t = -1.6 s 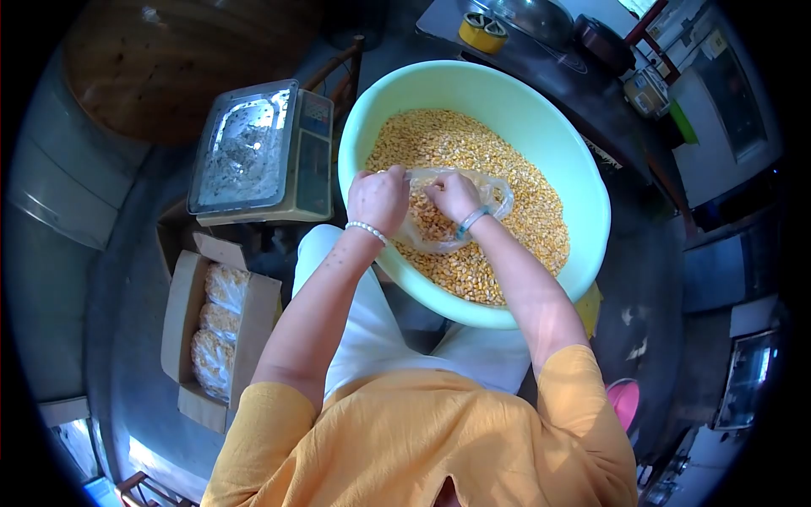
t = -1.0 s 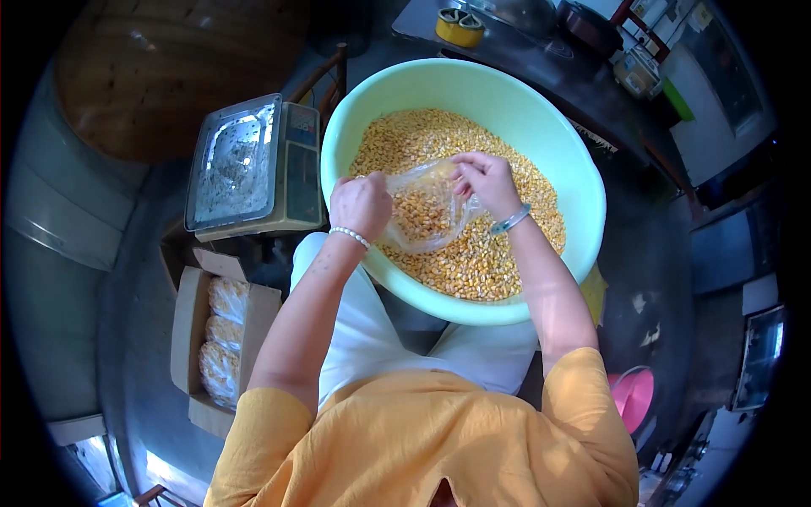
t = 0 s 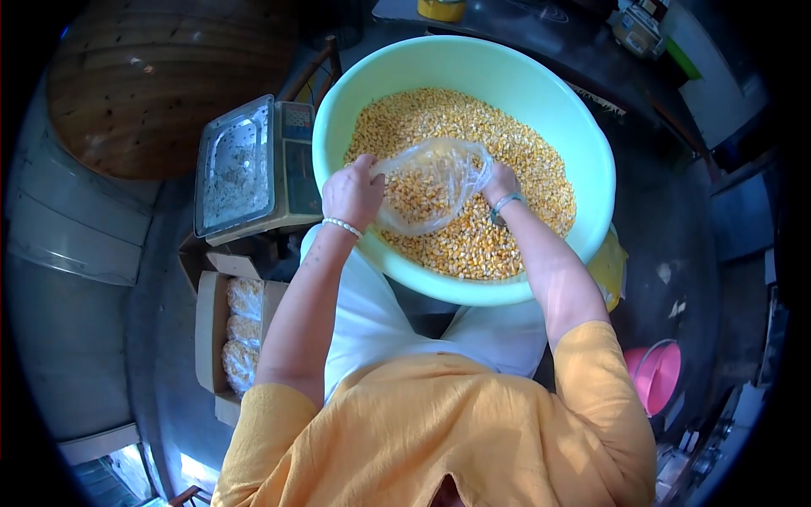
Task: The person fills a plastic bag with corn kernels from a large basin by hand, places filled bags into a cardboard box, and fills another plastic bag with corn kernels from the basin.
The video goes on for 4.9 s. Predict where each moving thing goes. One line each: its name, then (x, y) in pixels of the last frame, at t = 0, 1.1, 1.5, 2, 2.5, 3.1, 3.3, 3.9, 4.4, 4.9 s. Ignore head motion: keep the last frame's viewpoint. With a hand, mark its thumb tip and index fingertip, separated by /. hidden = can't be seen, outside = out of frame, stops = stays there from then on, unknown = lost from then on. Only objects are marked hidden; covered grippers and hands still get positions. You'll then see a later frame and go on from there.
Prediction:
left hand: (378, 177)/(373, 165) (372, 170)/(369, 172) (371, 174)/(371, 169) (375, 172)/(371, 165) (377, 173)/(372, 167) (366, 185)/(355, 175) (364, 185)/(357, 180) (362, 175)/(359, 176) stops
right hand: (472, 171)/(481, 176) (417, 158)/(421, 156) (427, 163)/(418, 160) (393, 227)/(375, 223) (479, 170)/(485, 172) (477, 177)/(481, 182) (476, 176)/(479, 180) (441, 150)/(446, 160) (371, 177)/(371, 181) (415, 212)/(399, 210)

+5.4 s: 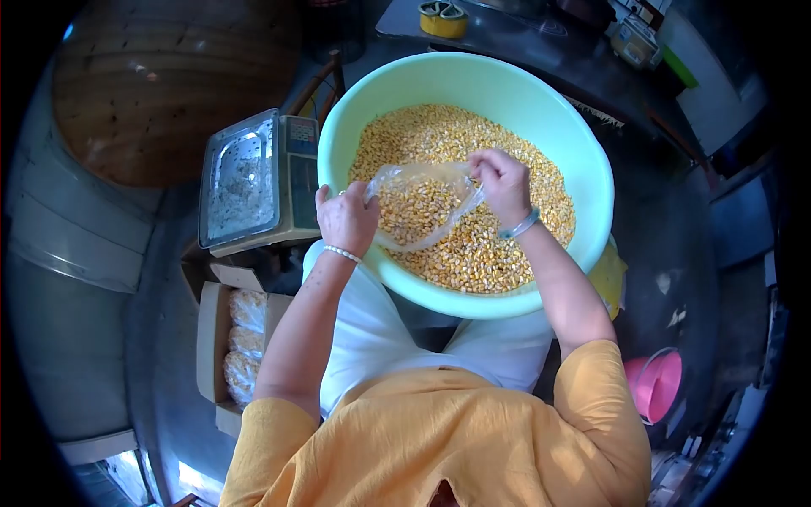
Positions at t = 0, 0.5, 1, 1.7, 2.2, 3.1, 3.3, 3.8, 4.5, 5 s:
right hand: (478, 164)/(469, 159) (475, 195)/(481, 196) (480, 195)/(484, 200) (446, 161)/(450, 175) (396, 180)/(399, 181) (494, 157)/(492, 152) (476, 193)/(480, 188) (476, 191)/(479, 196) (482, 145)/(482, 163) (374, 199)/(375, 197)

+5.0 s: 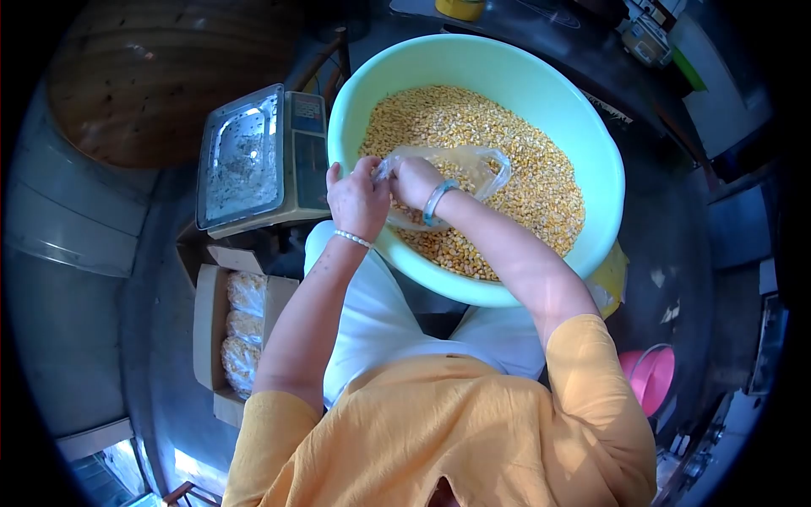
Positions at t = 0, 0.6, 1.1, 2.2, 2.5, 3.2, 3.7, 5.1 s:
clear plastic bag of corn kernels: (446, 184) (443, 180) (438, 187) (438, 188) (437, 187) (431, 189) (436, 188) (443, 187)
right hand: (388, 180)/(388, 178) (416, 208)/(406, 207) (510, 154)/(511, 147) (487, 178)/(492, 186) (512, 151)/(511, 164) (432, 156)/(435, 157) (449, 172)/(440, 169) (486, 178)/(490, 185)

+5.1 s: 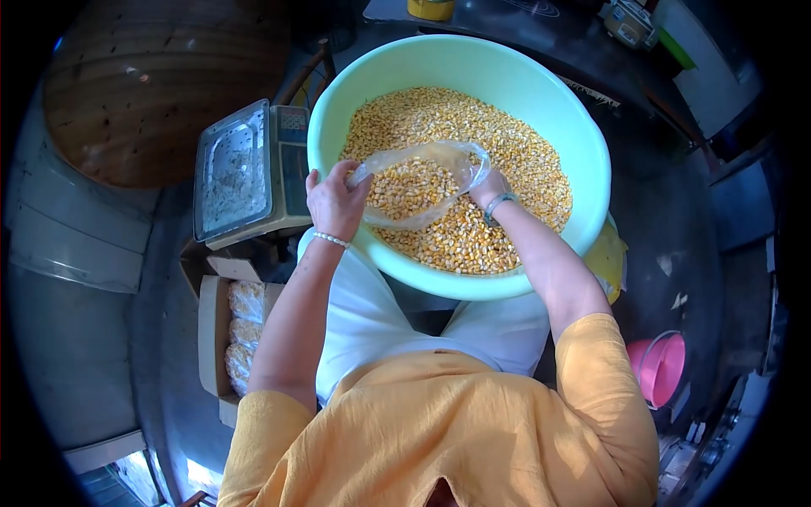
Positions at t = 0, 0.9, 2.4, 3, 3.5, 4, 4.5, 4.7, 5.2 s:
right hand: (466, 173)/(473, 180) (394, 176)/(406, 179) (480, 165)/(481, 159) (469, 182)/(478, 182) (476, 175)/(484, 179) (477, 175)/(485, 176) (484, 128)/(481, 138) (402, 160)/(412, 168) (381, 171)/(382, 174)

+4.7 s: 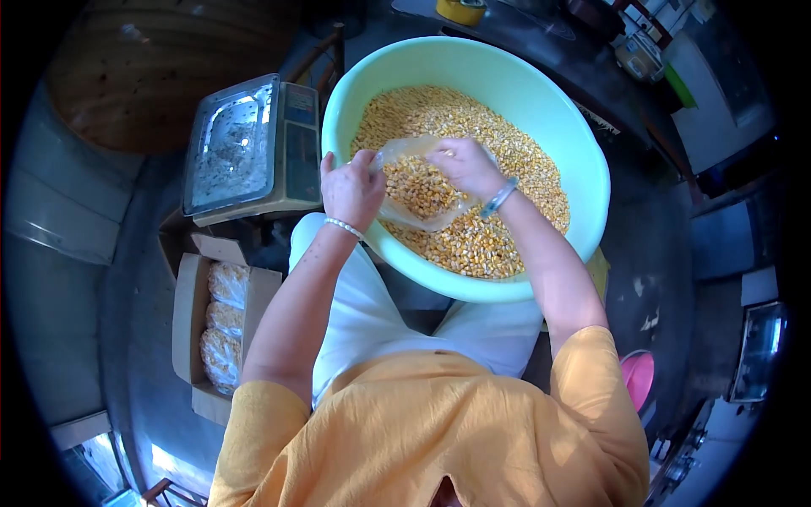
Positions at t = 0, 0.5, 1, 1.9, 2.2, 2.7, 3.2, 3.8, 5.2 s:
right hand: (426, 156)/(433, 166) (399, 164)/(398, 168) (430, 169)/(416, 169) (475, 180)/(477, 182) (476, 181)/(479, 184) (489, 174)/(491, 182) (428, 152)/(436, 161) (441, 153)/(437, 156) (477, 180)/(479, 185)

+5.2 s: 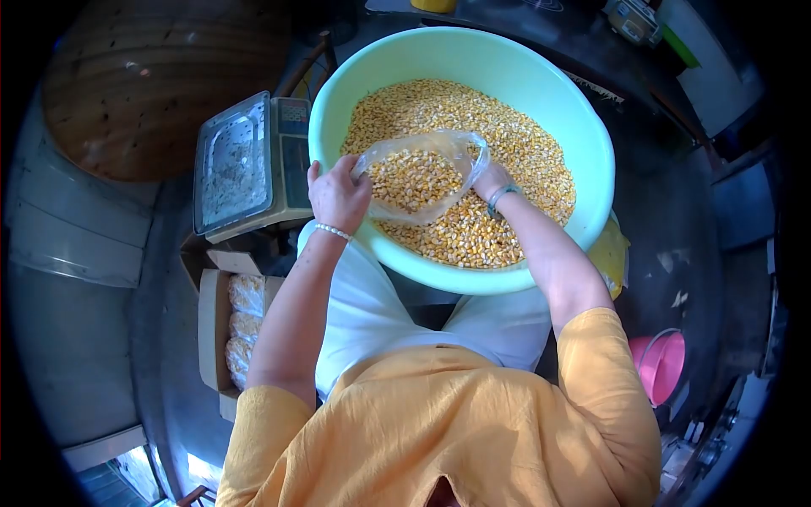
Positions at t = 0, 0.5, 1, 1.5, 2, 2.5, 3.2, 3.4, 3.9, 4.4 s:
right hand: (472, 168)/(477, 173) (485, 146)/(490, 155) (384, 164)/(391, 163) (383, 157)/(381, 158) (495, 138)/(498, 133) (470, 169)/(475, 172) (472, 169)/(477, 173) (475, 166)/(481, 173) (483, 106)/(478, 117) (394, 160)/(406, 156)

